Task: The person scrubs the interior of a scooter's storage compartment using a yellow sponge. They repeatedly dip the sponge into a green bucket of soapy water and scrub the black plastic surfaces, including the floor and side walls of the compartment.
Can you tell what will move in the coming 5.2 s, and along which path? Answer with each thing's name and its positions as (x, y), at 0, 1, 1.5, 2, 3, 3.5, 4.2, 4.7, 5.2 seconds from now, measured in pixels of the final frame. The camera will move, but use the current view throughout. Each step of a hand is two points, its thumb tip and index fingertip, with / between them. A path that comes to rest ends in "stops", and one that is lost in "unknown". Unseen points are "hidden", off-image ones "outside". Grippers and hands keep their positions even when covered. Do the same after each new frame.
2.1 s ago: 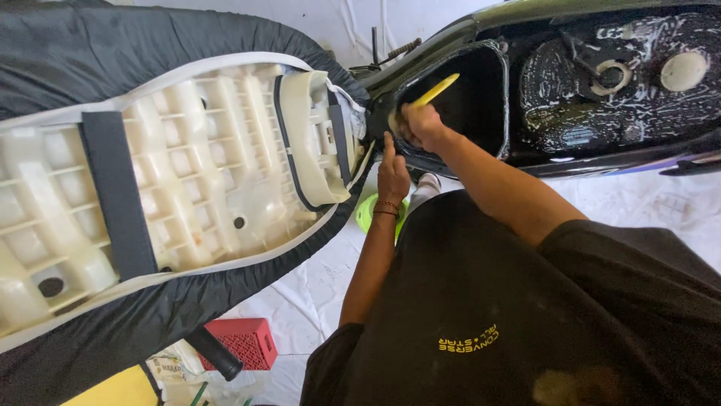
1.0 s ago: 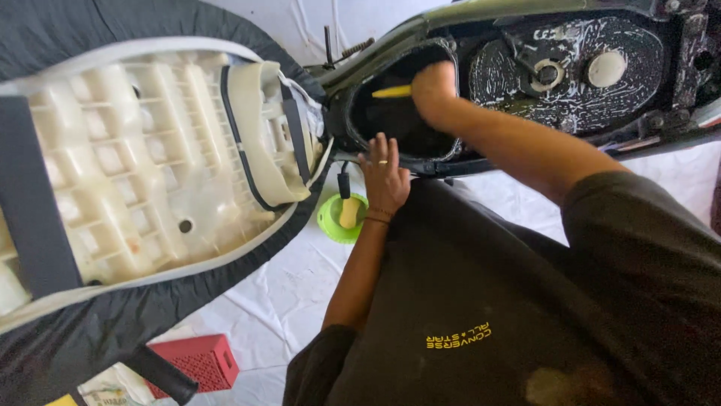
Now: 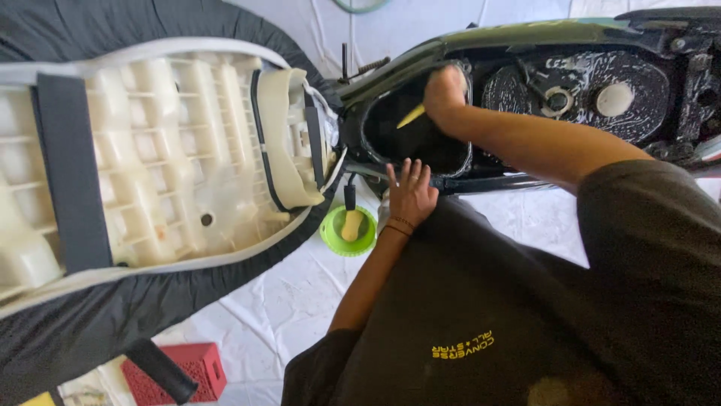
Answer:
yellow-handled brush: (420, 111) (436, 123) (441, 119) (436, 119) (448, 121) (406, 122) (405, 121) (401, 121) (382, 112)
left hand: (430, 187)/(427, 166) (387, 134)/(379, 108) (387, 137)/(374, 108) (387, 137)/(373, 109) (384, 138)/(368, 112) (375, 140)/(360, 115) (369, 141)/(356, 117) (352, 137)/(346, 117) (353, 142)/(344, 124)
right hand: (440, 102)/(443, 101) (444, 102)/(432, 98) (440, 97)/(432, 99) (428, 97)/(427, 104) (436, 104)/(430, 104) (397, 112)/(391, 116) (388, 118)/(385, 124) (382, 128)/(382, 139) (378, 134)/(377, 135)

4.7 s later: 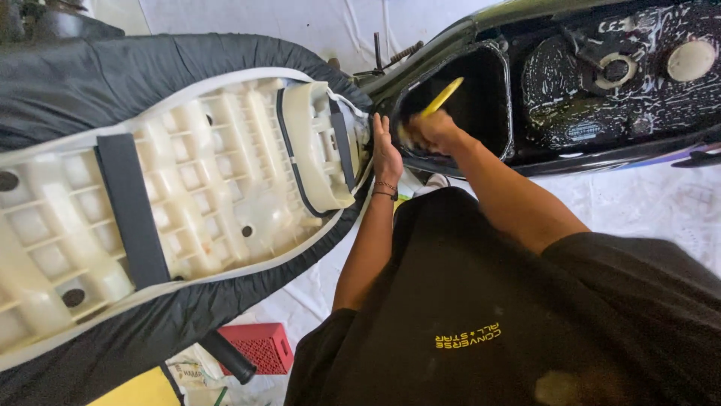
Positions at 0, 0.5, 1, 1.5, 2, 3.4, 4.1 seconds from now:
yellow-handled brush: (431, 107) (410, 100) (437, 135) (445, 124) (435, 99) (542, 52) (530, 87)
left hand: (381, 129)/(374, 110) (382, 134)/(373, 116) (416, 164)/(407, 139) (449, 179)/(447, 149) (449, 178)/(447, 150) (531, 162)/(538, 122) (573, 120)/(540, 103)
right hand: (412, 117)/(413, 127) (408, 123)/(407, 123) (452, 142)/(455, 144) (462, 117)/(467, 122) (448, 73)/(454, 74) (552, 64)/(546, 59) (547, 83)/(553, 77)

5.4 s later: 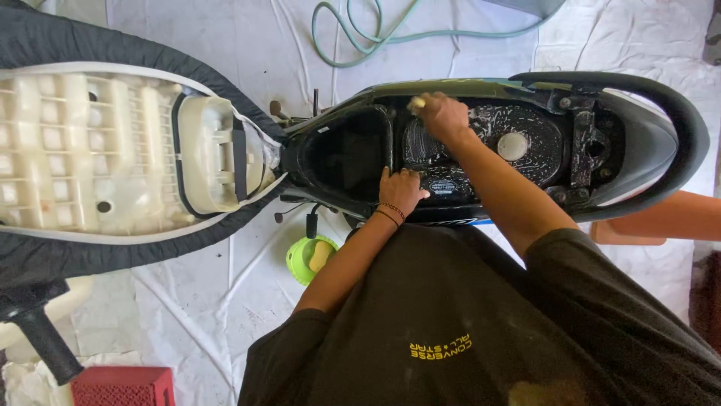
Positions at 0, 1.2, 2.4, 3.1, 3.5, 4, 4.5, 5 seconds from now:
yellow-handled brush: (417, 104) (393, 158) (447, 173) (551, 175) (522, 172) (581, 151) (556, 149) (515, 100)
left hand: (426, 193)/(412, 175) (420, 193)/(400, 177) (430, 195)/(420, 165) (471, 216)/(469, 185) (481, 215)/(480, 187) (496, 217)/(499, 187) (523, 203)/(520, 176) (532, 204)/(523, 173)
right hand: (418, 111)/(426, 111) (401, 167)/(400, 157) (450, 182)/(449, 172) (544, 184)/(549, 180) (519, 181)/(525, 177) (576, 155)/(583, 155) (555, 151)/(558, 149) (516, 111)/(524, 104)

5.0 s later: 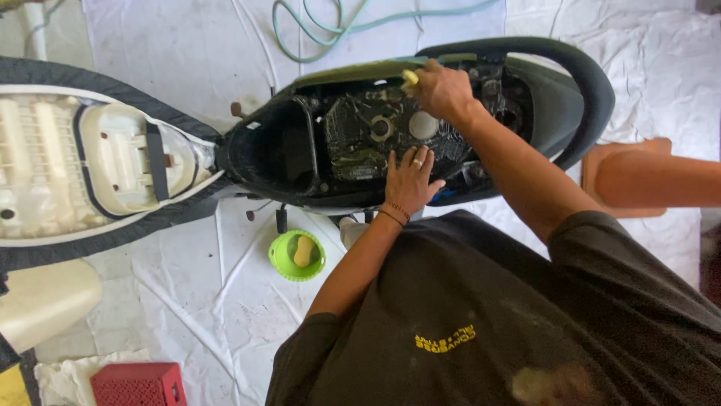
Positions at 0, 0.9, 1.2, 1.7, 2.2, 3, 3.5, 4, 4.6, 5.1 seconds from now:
yellow-handled brush: (410, 80) (380, 88) (412, 77) (417, 82) (380, 100) (434, 125) (360, 101) (352, 102) (441, 101) (463, 99)
left hand: (442, 183)/(429, 152) (427, 189)/(412, 161) (423, 189)/(405, 162) (421, 193)/(406, 160) (421, 190)/(404, 158) (421, 194)/(407, 162) (429, 194)/(410, 163) (438, 194)/(427, 164) (429, 184)/(417, 160) (414, 184)/(399, 161)
right hand: (411, 90)/(422, 82) (385, 98)/(379, 84) (417, 93)/(426, 93) (420, 90)/(429, 90) (409, 104)/(421, 100) (455, 141)/(459, 140) (368, 102)/(375, 99) (358, 104)/(363, 99) (444, 112)/(450, 104) (460, 112)/(472, 108)

